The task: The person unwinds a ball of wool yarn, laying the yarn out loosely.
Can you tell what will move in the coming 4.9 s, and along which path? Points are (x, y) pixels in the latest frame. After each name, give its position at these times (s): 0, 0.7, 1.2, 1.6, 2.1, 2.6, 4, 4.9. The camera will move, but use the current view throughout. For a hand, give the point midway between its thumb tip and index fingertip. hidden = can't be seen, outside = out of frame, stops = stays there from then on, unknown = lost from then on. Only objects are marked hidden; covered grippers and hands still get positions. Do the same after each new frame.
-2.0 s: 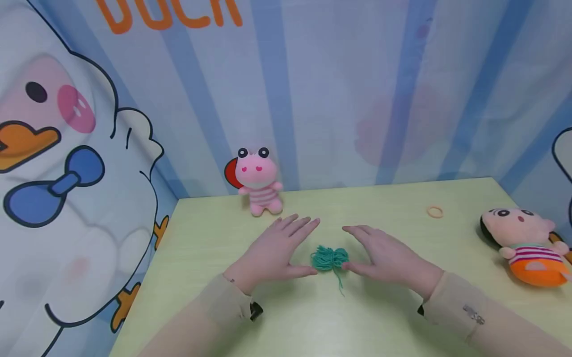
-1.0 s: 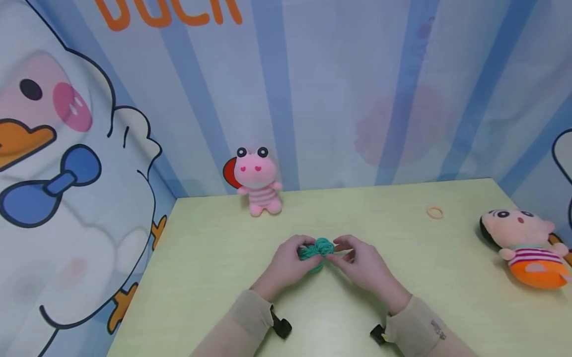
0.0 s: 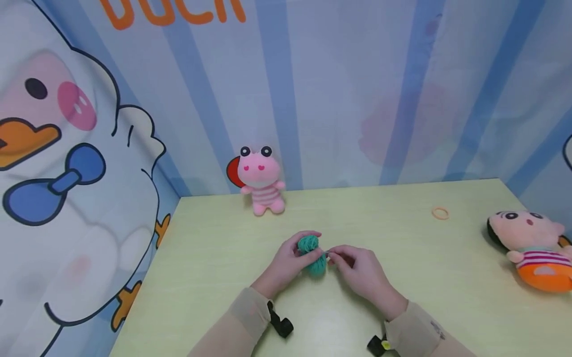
green ball of yarn: (312, 254) (304, 249) (299, 249) (298, 252) (306, 256) (315, 275) (299, 246) (307, 252)
left hand: (317, 236) (309, 236) (309, 232) (307, 233) (308, 232) (318, 259) (312, 235) (320, 240)
right hand: (325, 249) (332, 243) (343, 237) (355, 235) (368, 230) (374, 227) (354, 238) (324, 250)

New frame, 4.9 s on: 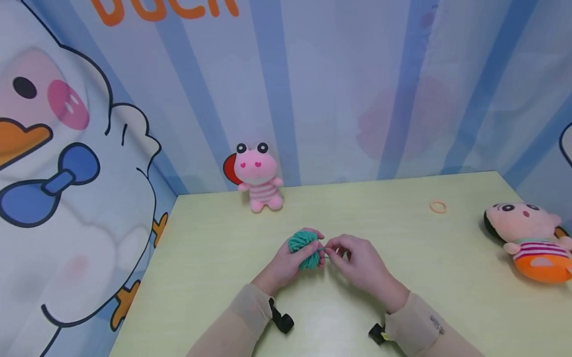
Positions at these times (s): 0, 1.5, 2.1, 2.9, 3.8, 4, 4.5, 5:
green ball of yarn: (306, 248) (302, 242) (303, 243) (300, 242) (293, 242) (292, 241) (294, 238) (297, 240)
left hand: (318, 236) (306, 226) (307, 225) (305, 225) (301, 227) (299, 221) stops
right hand: (322, 246) (340, 236) (327, 238) (337, 238) (379, 224) (387, 221) (395, 228) (350, 225)

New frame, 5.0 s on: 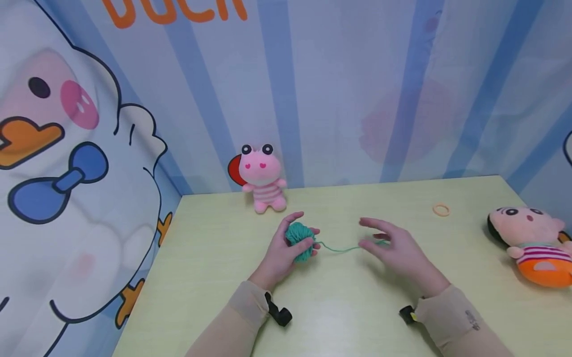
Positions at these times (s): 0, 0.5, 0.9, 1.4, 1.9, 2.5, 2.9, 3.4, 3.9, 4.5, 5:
right hand: (354, 227) (319, 242) (336, 238) (371, 230) (399, 226) (393, 229) (324, 236) (324, 242) (364, 229) (393, 229) (400, 237)

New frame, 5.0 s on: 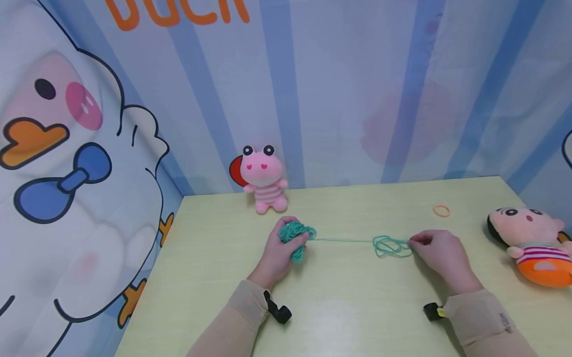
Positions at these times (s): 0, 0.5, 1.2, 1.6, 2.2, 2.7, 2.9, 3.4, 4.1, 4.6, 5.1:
right hand: (400, 237) (359, 228) (322, 238) (353, 229) (385, 226) (398, 233) (393, 231) (333, 227) (316, 232) (342, 226) (371, 225)

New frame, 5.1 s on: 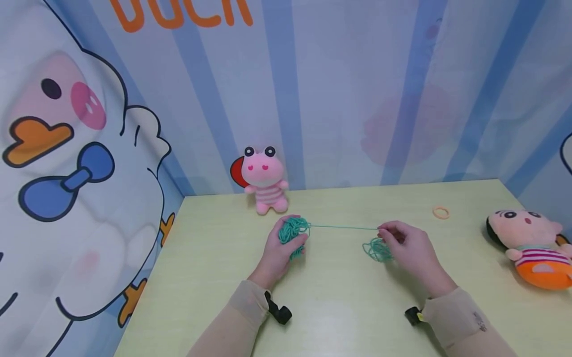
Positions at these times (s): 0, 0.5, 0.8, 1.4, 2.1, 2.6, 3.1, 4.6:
left hand: (301, 222) (293, 220) (291, 220) (294, 222) (295, 221) (294, 221) (294, 221) (288, 220)
right hand: (371, 226) (396, 228) (403, 235) (384, 229) (314, 237) (324, 238) (358, 231) (372, 243)

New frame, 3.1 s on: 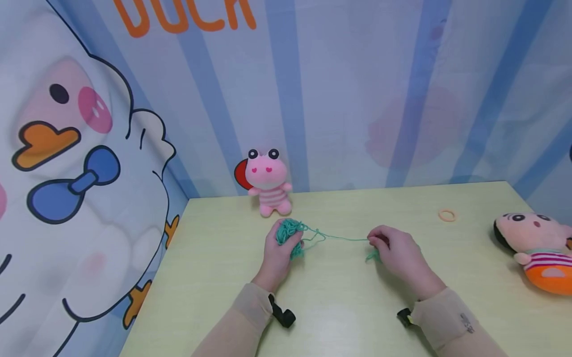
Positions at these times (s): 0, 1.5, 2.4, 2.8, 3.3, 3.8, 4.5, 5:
right hand: (362, 234) (377, 245) (332, 231) (306, 231) (317, 230) (358, 220) (402, 227) (407, 240)

